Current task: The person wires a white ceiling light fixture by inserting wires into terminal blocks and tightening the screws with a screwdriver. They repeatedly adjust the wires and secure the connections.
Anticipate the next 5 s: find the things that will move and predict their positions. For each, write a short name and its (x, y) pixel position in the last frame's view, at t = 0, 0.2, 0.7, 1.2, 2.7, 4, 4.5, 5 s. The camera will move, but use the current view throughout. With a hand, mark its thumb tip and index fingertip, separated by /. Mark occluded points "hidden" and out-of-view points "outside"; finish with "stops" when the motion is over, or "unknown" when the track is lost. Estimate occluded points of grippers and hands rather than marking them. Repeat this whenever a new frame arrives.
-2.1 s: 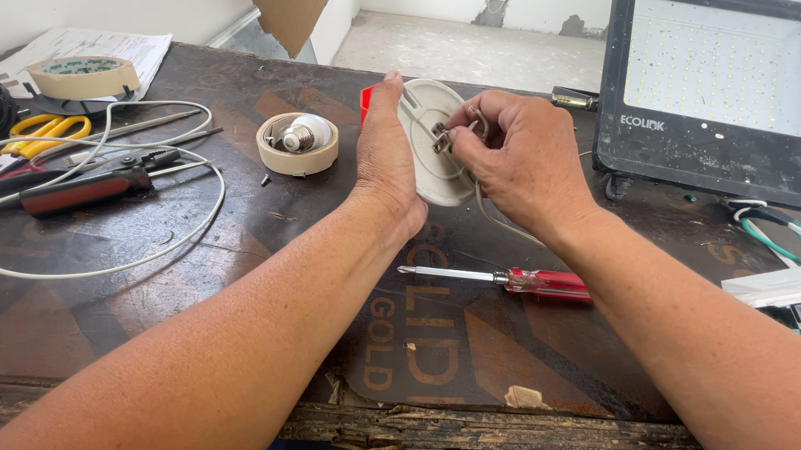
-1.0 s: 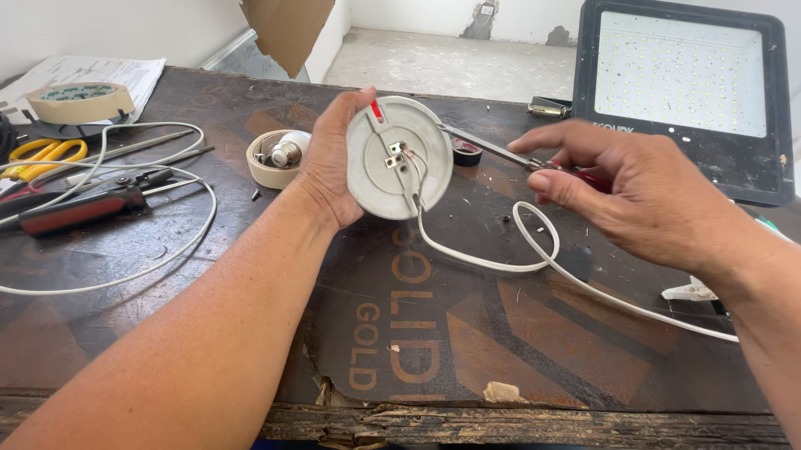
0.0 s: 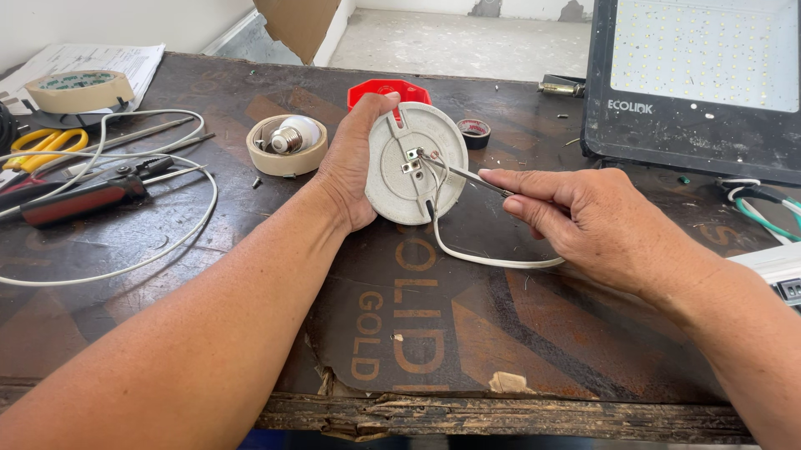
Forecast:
screwdriver with translucent red handle: (506, 193) (498, 197) (515, 184) (510, 190) (511, 189) (503, 191) (496, 201) (532, 168)
left hand: (393, 95)/(426, 114) (389, 95)/(423, 114) (389, 95)/(425, 116) (392, 95)/(422, 114) (389, 93)/(421, 113) (388, 93)/(424, 116) (393, 100)/(428, 119) (434, 154)/(433, 143)
right hand: (507, 210)/(490, 183) (492, 212)/(471, 169) (512, 206)/(497, 174) (503, 209)/(489, 175) (505, 206)/(489, 175) (496, 211)/(479, 170) (494, 222)/(477, 177) (526, 189)/(530, 157)

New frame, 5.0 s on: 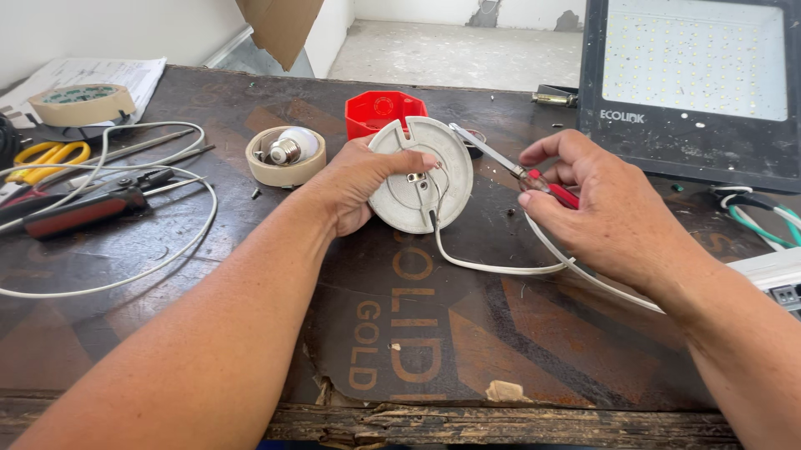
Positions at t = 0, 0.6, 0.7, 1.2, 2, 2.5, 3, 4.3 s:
round white light fixture base: (421, 175) (403, 156) (404, 157) (405, 158) (410, 168) stops
screwdriver with translucent red handle: (526, 176) (501, 174) (502, 176) (494, 188) (502, 187) (506, 190) stops
left hand: (429, 164)/(428, 152) (406, 133)/(405, 125) (401, 129)/(404, 126) (403, 134)/(404, 129) (409, 168)/(415, 145) (418, 167)/(420, 142) (415, 172)/(413, 137) (404, 150)/(413, 143)
right hand: (520, 197)/(523, 165) (511, 202)/(495, 170) (512, 200)/(496, 169) (503, 211)/(484, 183) (509, 210)/(496, 184) (514, 214)/(503, 186) (514, 215)/(503, 186) (517, 221)/(494, 187)

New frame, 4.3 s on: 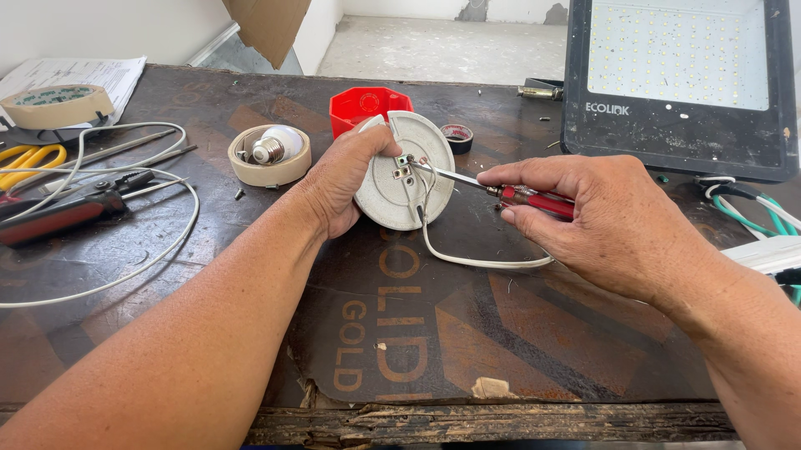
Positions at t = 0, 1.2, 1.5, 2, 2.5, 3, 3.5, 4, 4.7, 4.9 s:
round white light fixture base: (403, 170) (390, 159) (388, 157) (390, 158) (392, 159) (392, 155) (391, 154) (390, 154) (391, 150) (383, 146)
screwdriver with translucent red handle: (494, 190) (492, 184) (469, 195) (469, 196) (481, 188) (480, 186) (480, 185) (459, 167) (475, 183) (470, 172)
white two-core cable: (507, 265) (502, 255) (490, 252) (490, 252) (497, 260) (496, 257) (497, 257) (495, 256) (498, 253) (494, 246)
left hand: (396, 147)/(406, 140) (377, 116)/(391, 118) (372, 115)/(391, 115) (374, 117)/(393, 121) (347, 71)/(407, 109) (360, 77)/(398, 107) (361, 79)/(396, 106) (368, 90)/(397, 114) (375, 90)/(393, 121) (366, 83)/(389, 111)
right hand: (511, 217)/(487, 183) (485, 210)/(471, 177) (470, 219)/(457, 184) (466, 217)/(455, 180) (483, 208)/(470, 173) (481, 208)/(473, 176) (486, 207)/(472, 172) (486, 198)/(461, 174) (480, 209)/(489, 196) (473, 198)/(488, 175)

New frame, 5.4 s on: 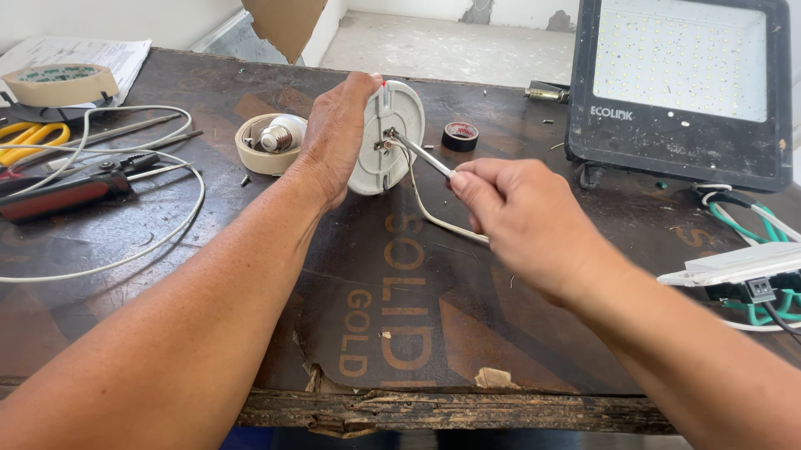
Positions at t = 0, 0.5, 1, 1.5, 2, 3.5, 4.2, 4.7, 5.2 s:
round white light fixture base: (386, 138) (382, 142) (381, 149) (384, 148) (355, 130) (396, 162) (402, 169) (413, 165) (410, 141)
screwdriver with translucent red handle: (451, 175) (455, 169) (444, 186) (454, 187) (487, 243) (452, 274) stops
white two-core cable: (476, 236) (484, 248) (445, 242) (461, 243) (455, 228) (508, 267) (501, 279) (506, 288) (513, 294)
left hand: (372, 79)/(388, 107) (351, 76)/(390, 103) (349, 90)/(382, 109) (359, 87)/(392, 110) (291, 78)/(351, 80) (361, 107)/(407, 123) (367, 120)/(409, 140) (390, 144)/(407, 145) (376, 121)/(407, 110)
right hand: (459, 176)/(454, 183) (454, 192)/(465, 165) (443, 201)/(446, 174) (456, 181)/(438, 196) (469, 264)/(448, 245) (476, 150)/(476, 154) (424, 161)/(424, 158) (432, 169)/(430, 163) (435, 155)/(430, 146)

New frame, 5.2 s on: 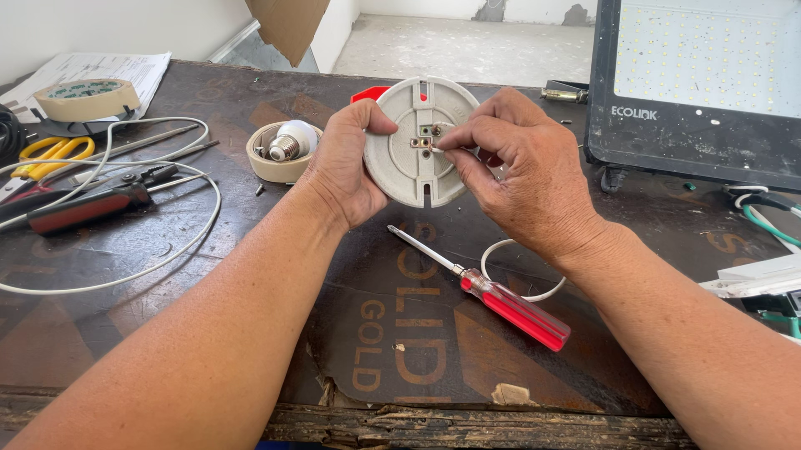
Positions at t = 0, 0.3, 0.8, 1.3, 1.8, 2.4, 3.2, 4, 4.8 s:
round white light fixture base: (423, 143) (423, 140) (429, 141) (428, 141) (428, 142) (427, 140) (436, 161) (437, 135) (441, 134)
left hand: (389, 124)/(420, 111) (391, 117)/(424, 106) (398, 117)/(423, 110) (398, 117)/(421, 107) (399, 118)/(420, 108) (396, 116)/(421, 105) (423, 136)/(442, 134) (438, 134)/(428, 94) (437, 131)/(426, 97)
right hand: (450, 157)/(444, 148) (452, 155)/(447, 142) (454, 151)/(451, 141) (458, 150)/(454, 144) (453, 150)/(449, 143) (453, 151)/(449, 144) (453, 159)/(450, 152) (454, 147)/(470, 135) (463, 142)/(472, 115)

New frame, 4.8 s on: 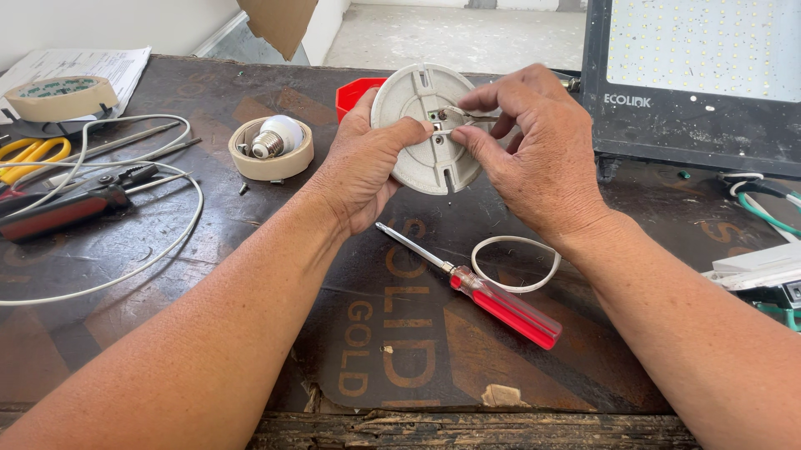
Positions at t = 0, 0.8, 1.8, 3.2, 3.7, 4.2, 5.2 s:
round white light fixture base: (431, 129) (430, 130) (426, 128) (433, 133) (431, 134) (416, 154) (382, 128)
white two-core cable: (518, 289) (517, 286) (516, 286) (522, 296) (523, 297) (530, 302) (527, 275)
left hand: (426, 126)/(415, 90) (431, 131)/(420, 92) (428, 122)/(427, 94) (430, 137)/(416, 105) (435, 131)/(416, 104) (417, 151)/(403, 117) (381, 122)/(363, 108)
right hand: (453, 137)/(462, 109) (452, 138)/(456, 128) (448, 129)/(455, 114) (455, 141)/(456, 132) (453, 148)/(450, 136) (439, 166)/(433, 159) (548, 185)/(541, 179)

